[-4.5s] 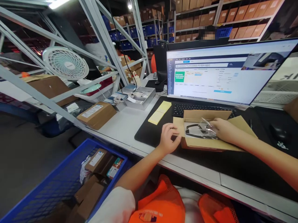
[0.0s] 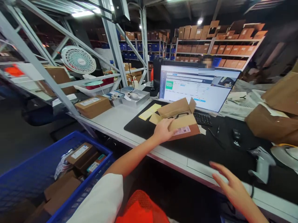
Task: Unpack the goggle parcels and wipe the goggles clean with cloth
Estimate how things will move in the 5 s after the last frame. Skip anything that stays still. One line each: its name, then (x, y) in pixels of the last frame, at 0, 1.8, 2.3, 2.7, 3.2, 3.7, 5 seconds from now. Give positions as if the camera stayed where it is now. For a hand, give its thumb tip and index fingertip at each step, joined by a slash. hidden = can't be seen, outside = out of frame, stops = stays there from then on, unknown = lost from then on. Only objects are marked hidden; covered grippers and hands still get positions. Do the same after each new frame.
open brown cardboard shipping box: (177, 121) (213, 113) (144, 101) (115, 108) (118, 104) stops
silver box sleeve with goggle print: (179, 115) (174, 126) (174, 126) (175, 127) (180, 119) (170, 117) (176, 119)
left hand: (180, 129)/(175, 119) (162, 111)/(162, 107) (142, 120)/(133, 112) (118, 117)/(97, 109) (161, 114)/(161, 109) (169, 125)/(173, 114) (163, 127)/(169, 114)
right hand: (212, 175)/(208, 164) (221, 120)/(218, 114) (193, 127)/(190, 121) (181, 135)/(184, 125) (188, 127)/(195, 120) (189, 128)/(189, 122) (202, 125)/(206, 130)

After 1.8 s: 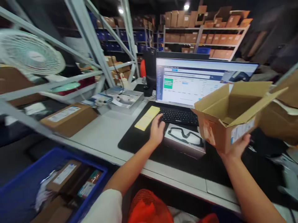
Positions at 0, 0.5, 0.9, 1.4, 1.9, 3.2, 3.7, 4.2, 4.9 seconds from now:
open brown cardboard shipping box: (230, 119) (142, 111) (102, 122) (104, 118) stops
silver box sleeve with goggle print: (184, 140) (184, 140) (185, 141) (191, 130) (181, 132) (186, 132) (184, 133) (176, 123) (164, 116)
silver inner box tray: hidden hidden hidden hidden hidden (218, 135) (213, 136) (199, 135) (188, 141)
black goggle case: hidden hidden hidden hidden hidden hidden hidden (200, 135) (188, 139)
left hand: (168, 123)/(166, 116) (143, 142)/(128, 129) (108, 135)/(74, 128) (168, 128)/(164, 118) (178, 141)/(182, 125) (170, 141)/(175, 124) (169, 125)/(169, 122) (162, 115)/(164, 118) (151, 108)/(149, 105)
right hand: (247, 131)/(237, 120) (210, 141)/(203, 131) (194, 150)/(194, 135) (203, 141)/(207, 128) (205, 142)/(203, 133) (219, 136)/(224, 141) (217, 135)/(222, 140) (204, 136)/(206, 142) (186, 149)/(191, 133)

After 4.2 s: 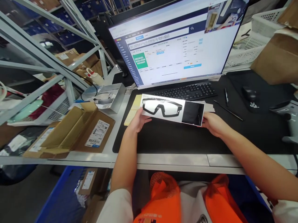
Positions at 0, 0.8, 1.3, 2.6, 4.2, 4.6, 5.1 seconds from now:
silver box sleeve with goggle print: (162, 108) (144, 106) (109, 108) (111, 135) (109, 131) stops
silver inner box tray: (192, 114) (180, 125) (169, 133) (184, 124) (179, 115) (182, 114) (187, 112)
black goggle case: (192, 113) (179, 124) (169, 137) (179, 124) hidden (181, 141) (171, 137)
small cloth in clear packet: hidden hidden hidden hidden hidden (176, 116) (170, 117)
left hand: (142, 105)/(149, 106) (119, 105)/(120, 100) (55, 116)/(71, 101) (116, 139)/(95, 138) unknown
right hand: (197, 113)/(200, 119) (179, 134)/(180, 116) (178, 146)/(175, 131) (194, 132)/(197, 107) (193, 126)/(193, 114) (197, 121)/(194, 114) (175, 117)/(174, 115)

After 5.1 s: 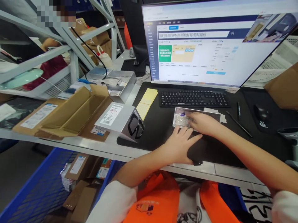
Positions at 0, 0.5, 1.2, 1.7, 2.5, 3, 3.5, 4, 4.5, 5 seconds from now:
small cloth in clear packet: (183, 119) (187, 120) (189, 121) (194, 113) (212, 100) (221, 106) (221, 107) (219, 107) (217, 107) (220, 110)
clear eyeglass insert frame: hidden hidden hidden (202, 105) (235, 89) (252, 95) (246, 98) (246, 96) (245, 96) (249, 104)
left hand: (194, 163)/(202, 135) (193, 162)/(201, 136) (187, 132)/(191, 121) (190, 114)/(190, 111) (209, 92)/(203, 95) (213, 108)/(217, 112) (221, 99)/(204, 111) (218, 97)/(207, 102) (221, 102)/(207, 103) (221, 100)/(210, 104)
right hand: (190, 121)/(187, 118) (185, 124)/(187, 125) (189, 128)/(192, 129) (199, 117)/(201, 119) (219, 100)/(221, 102) (241, 102)/(228, 101) (229, 103)/(229, 104) (225, 103)/(228, 105) (222, 103)/(226, 103) (226, 106)/(229, 109)

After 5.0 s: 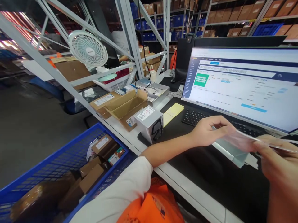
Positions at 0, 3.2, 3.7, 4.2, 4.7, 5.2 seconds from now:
silver inner box tray: (230, 151) (230, 151) (230, 151) (230, 151) (230, 151) (222, 144)
small cloth in clear packet: (242, 141) hidden hidden (193, 90) (222, 135) (229, 136)
clear eyeglass insert frame: (282, 147) hidden hidden (281, 137) (278, 146) (260, 133)

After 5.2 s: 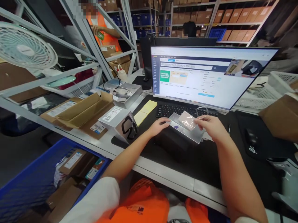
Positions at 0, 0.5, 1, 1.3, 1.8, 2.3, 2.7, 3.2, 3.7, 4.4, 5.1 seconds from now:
black goggle case: (173, 143) (173, 143) (173, 143) (173, 143) (173, 143) (173, 143) (173, 143) (176, 153) (176, 152) (181, 154) (176, 150)
small cloth in clear packet: (187, 121) (206, 133) hidden hidden hidden (222, 147) (221, 157) stops
clear eyeglass insert frame: (202, 113) (202, 118) hidden hidden hidden (230, 138) (235, 147) (229, 158) stops
left hand: (169, 123)/(170, 121) (168, 127)/(167, 128) (168, 131)/(168, 131) (168, 129)/(168, 131) (168, 128)/(169, 132) (167, 127)/(168, 128) (167, 127)/(169, 126) (172, 154)/(176, 146) (186, 159)/(187, 141) (170, 137)/(178, 137) (164, 141)/(166, 146)
right hand: (194, 120)/(195, 123) (199, 123)/(199, 123) (182, 135)/(184, 128) unknown

